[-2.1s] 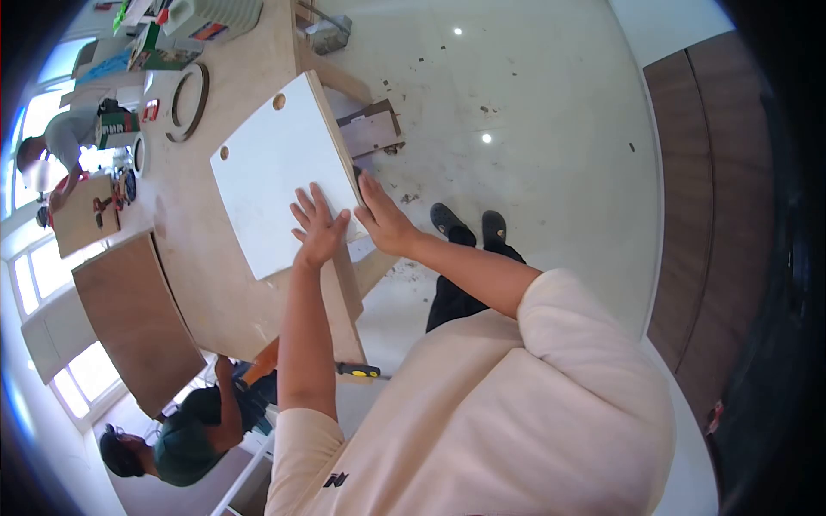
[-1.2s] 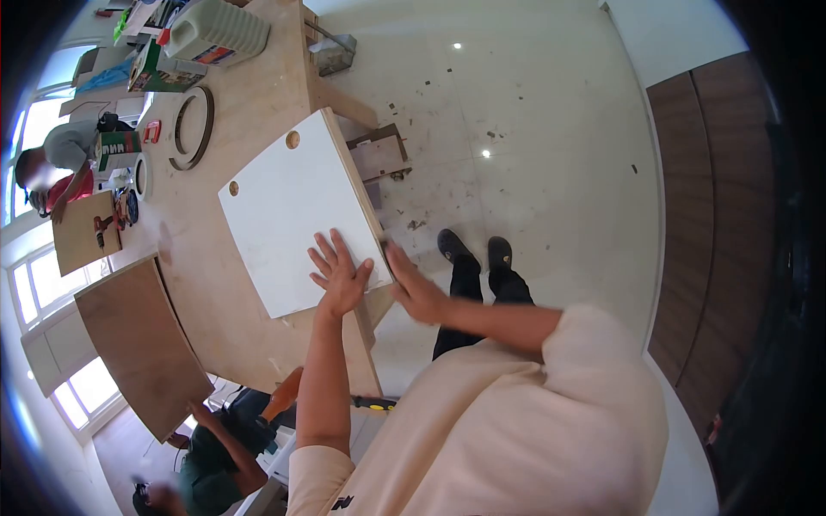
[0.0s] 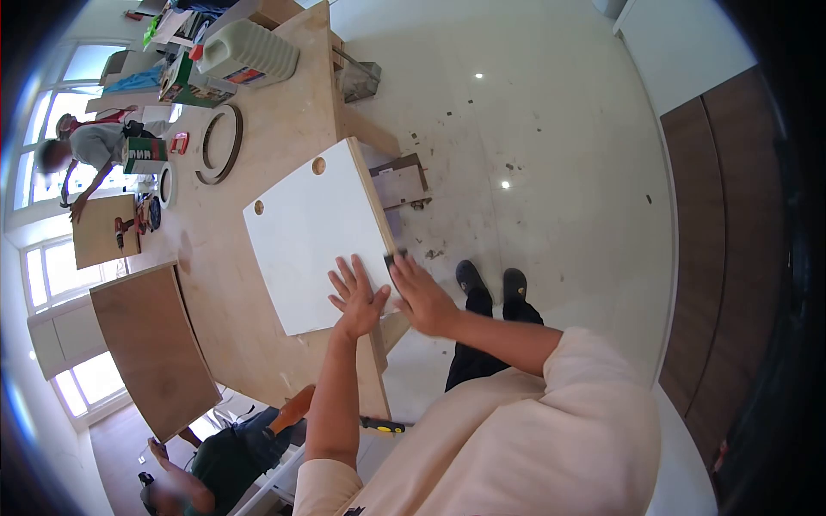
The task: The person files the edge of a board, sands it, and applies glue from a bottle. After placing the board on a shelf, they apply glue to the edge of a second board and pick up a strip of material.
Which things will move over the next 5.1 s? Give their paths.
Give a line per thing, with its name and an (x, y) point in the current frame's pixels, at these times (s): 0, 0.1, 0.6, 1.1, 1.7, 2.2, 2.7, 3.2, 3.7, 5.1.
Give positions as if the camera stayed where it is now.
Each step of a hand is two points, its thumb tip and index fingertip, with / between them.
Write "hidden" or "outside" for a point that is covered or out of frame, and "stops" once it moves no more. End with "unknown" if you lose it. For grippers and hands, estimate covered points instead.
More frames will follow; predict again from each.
dark gray sanding block: (394, 262) (374, 204) (350, 151) (439, 343) (485, 310) (422, 341) (308, 372) stops
left hand: (390, 288)/(351, 258) (389, 290)/(352, 259) (387, 288)/(352, 257) (385, 288)/(351, 257) (406, 293)/(354, 271) (395, 379)/(394, 359) (353, 374)/(357, 366) (364, 368)/(365, 359) (115, 177)/(105, 180) (413, 39)/(463, 29)
right hand: (395, 303)/(396, 267) (370, 240)/(373, 206) (343, 180)/(347, 149) (457, 363)/(443, 340) (487, 343)/(484, 315) (406, 378)/(406, 358) (381, 320)/(362, 286) (331, 176)/(329, 146) (433, 131)/(446, 156) (433, 52)/(424, 28)

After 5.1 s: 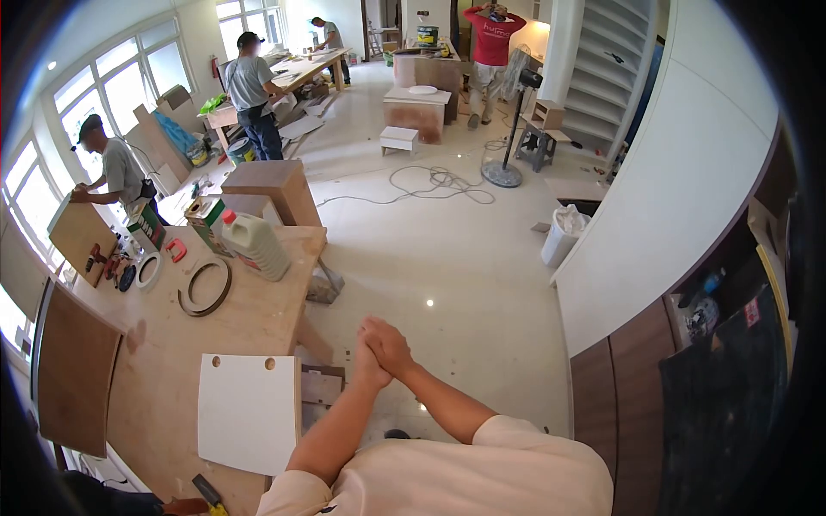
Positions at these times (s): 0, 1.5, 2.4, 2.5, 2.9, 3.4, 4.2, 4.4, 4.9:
white laminated board with two holes: (249, 413) (249, 413) (249, 413) (249, 413) (253, 413) (205, 398) (175, 379) (173, 378) (162, 390)
left hand: (356, 325)/(390, 325) (346, 436)/(344, 433) (306, 509)/(309, 505) (291, 494)/(295, 491) (286, 471)/(286, 469) (194, 471)/(181, 471) (160, 458)/(155, 455) (158, 457)/(153, 455) (127, 441)/(117, 442)
right hand: (364, 340)/(366, 320) (331, 337)/(330, 337) (287, 481)/(266, 467) (283, 443)/(267, 427) (287, 355)/(287, 358) (198, 323)/(201, 320) (158, 473)/(141, 460) (154, 457)/(143, 444) (156, 293)/(149, 278)

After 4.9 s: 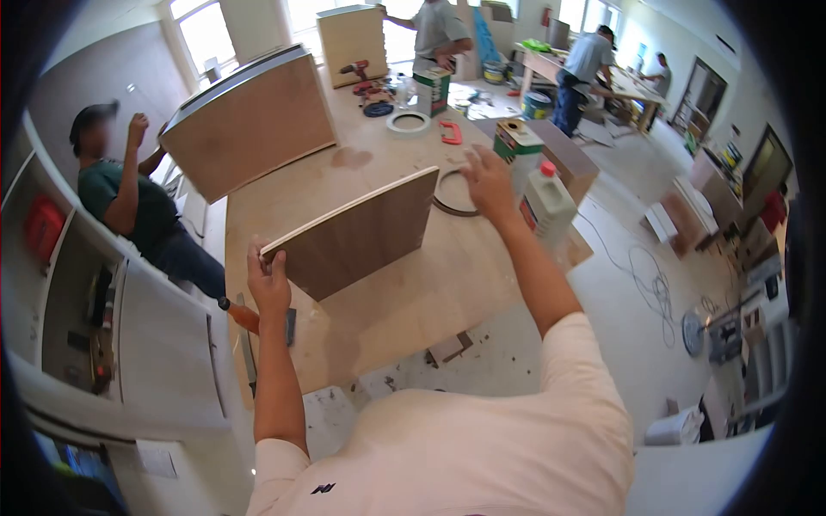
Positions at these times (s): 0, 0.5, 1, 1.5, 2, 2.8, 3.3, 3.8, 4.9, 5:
white laminated board with two holes: (359, 235) (358, 231) (344, 231) (354, 221) (332, 231) (345, 239) (370, 253) (371, 279) (389, 329) (391, 330)
plastic bottle of amber glue: (244, 316) (244, 316) (244, 316) (244, 316) (244, 316) (320, 365) (523, 273) (547, 217) (487, 231) (494, 228)
left hand: (281, 249)/(266, 237) (295, 223)/(289, 213) (278, 233)/(268, 230) (283, 255)/(276, 242) (288, 256)/(281, 257) (293, 258)/(288, 252) (318, 288)/(312, 277) (314, 318)/(308, 309) (337, 368)/(334, 348) (337, 371)/(335, 351)
right hand: (460, 169)/(465, 151) (404, 171)/(403, 165) (387, 170)/(395, 143) (220, 305)/(215, 294) (269, 332)/(272, 336) (318, 348)/(320, 352) (535, 262)/(532, 255) (546, 205)/(559, 193) (449, 253)/(509, 201) (457, 249)/(518, 199)

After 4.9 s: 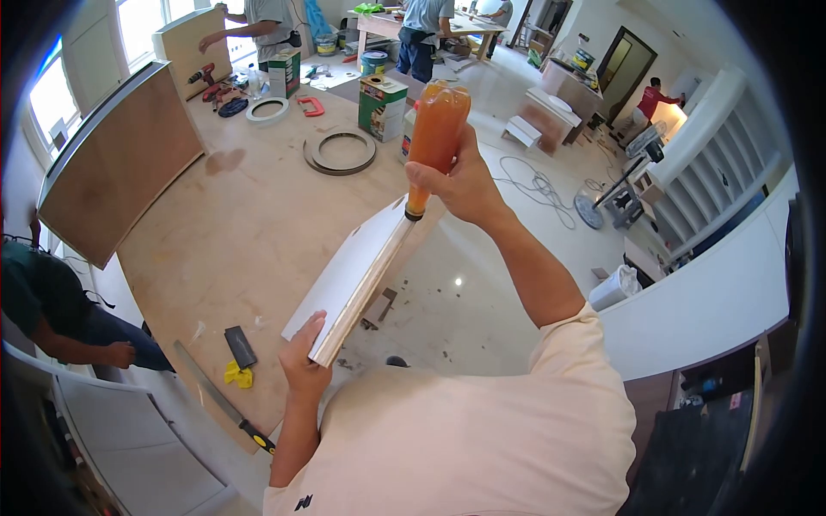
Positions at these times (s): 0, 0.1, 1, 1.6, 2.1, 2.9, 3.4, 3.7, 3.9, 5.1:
white laminated board with two holes: (359, 277) (362, 277) (356, 284) (359, 285) (359, 284) (370, 278) (372, 277) (373, 274) stops
plastic bottle of amber glue: (435, 142) (439, 138) (432, 158) (435, 157) (429, 157) (459, 135) (454, 140) (479, 134) (478, 133) (456, 125)
left hand: (332, 338)/(321, 318) (333, 341)/(324, 321) (340, 348)/(333, 329) (346, 351)/(336, 331) (346, 352)/(336, 331) (348, 353)/(339, 332) (348, 354)/(340, 332) (341, 349)/(335, 329) stops
right hand: (411, 168)/(439, 118) (416, 162)/(446, 114) (416, 192)/(442, 140) (417, 187)/(442, 135) (417, 193)/(437, 142) (442, 160)/(466, 121) (439, 167)/(463, 123) (458, 151)/(482, 116) (455, 152)/(479, 120) (442, 149)/(464, 110)

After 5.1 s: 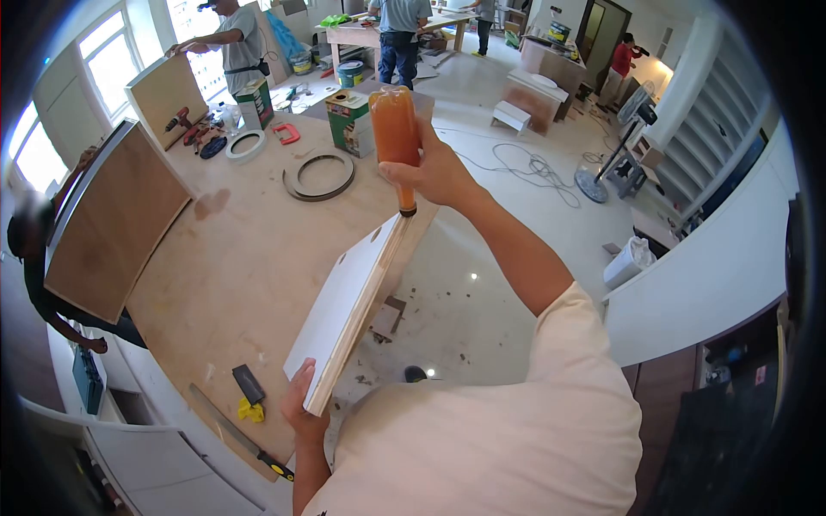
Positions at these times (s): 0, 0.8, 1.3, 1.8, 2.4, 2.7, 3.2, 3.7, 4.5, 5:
white laminated board with two holes: (347, 306) (329, 321) (323, 332) (324, 333) (339, 332) (335, 335) (335, 342) (349, 337) (362, 324) (353, 328)
plastic bottle of amber glue: (396, 142) (348, 188) (324, 225) (333, 223) (357, 221) (387, 213) (389, 279) (402, 239) (430, 175) (432, 235)
left hand: (324, 385)/(313, 368) (320, 382)/(308, 364) (324, 384)/(309, 366) (328, 385)/(313, 367) (340, 389)/(325, 372) (344, 394)/(329, 378) (346, 398)/(334, 380) (348, 397)/(338, 380) (350, 394)/(339, 378) (340, 393)/(330, 374)
right hand: (385, 172)/(408, 121) (336, 230)/(348, 161) (320, 270)/(329, 195) (325, 277)/(333, 208) (346, 267)/(352, 213) (368, 261)/(385, 209) (363, 326)/(382, 254) (387, 282)/(403, 221) (415, 207)/(435, 163) (408, 271)/(428, 217)

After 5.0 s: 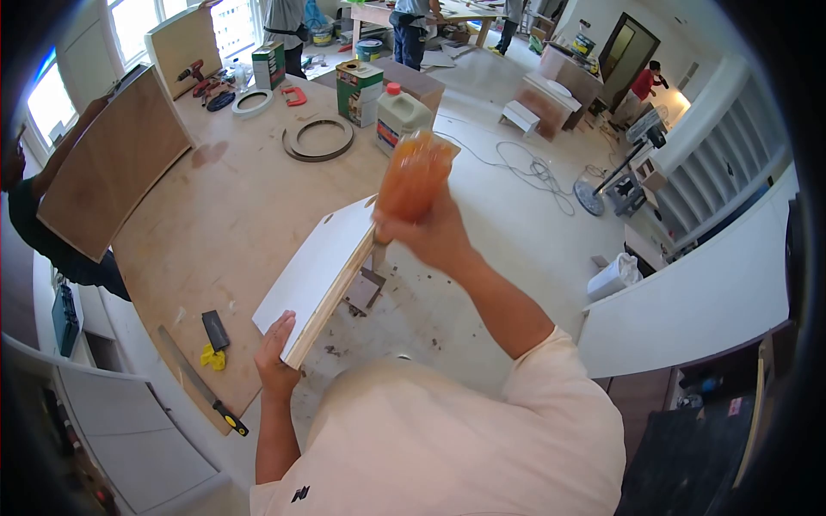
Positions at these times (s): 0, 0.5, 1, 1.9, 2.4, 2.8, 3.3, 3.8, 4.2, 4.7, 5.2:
white laminated board with two holes: (323, 275) (331, 263) (327, 259) (326, 261) (324, 261) (306, 270) (293, 279) (288, 281) (281, 289) stops
plastic bottle of amber glue: (410, 184) (461, 159) (459, 168) (454, 181) (466, 158) (378, 239) (348, 309) (367, 297) (297, 295) (298, 230) (314, 197)
left hand: (299, 340)/(292, 319) (291, 336)/(287, 315) (287, 333)/(281, 310) (291, 332)/(283, 311) (290, 333)/(281, 311) (290, 334)/(281, 311) (289, 337)/(276, 313) (291, 339)/(276, 313) (295, 344)/(279, 318) stops
right hand: (382, 215)/(410, 169) (425, 165)/(456, 145) (423, 172)/(452, 156) (410, 192)/(438, 167) (436, 157)/(464, 147) (335, 270)/(351, 226) (305, 329)/(322, 275) (322, 307)/(359, 261) (273, 331)/(276, 283) (280, 274)/(298, 215) (290, 244)/(319, 182)

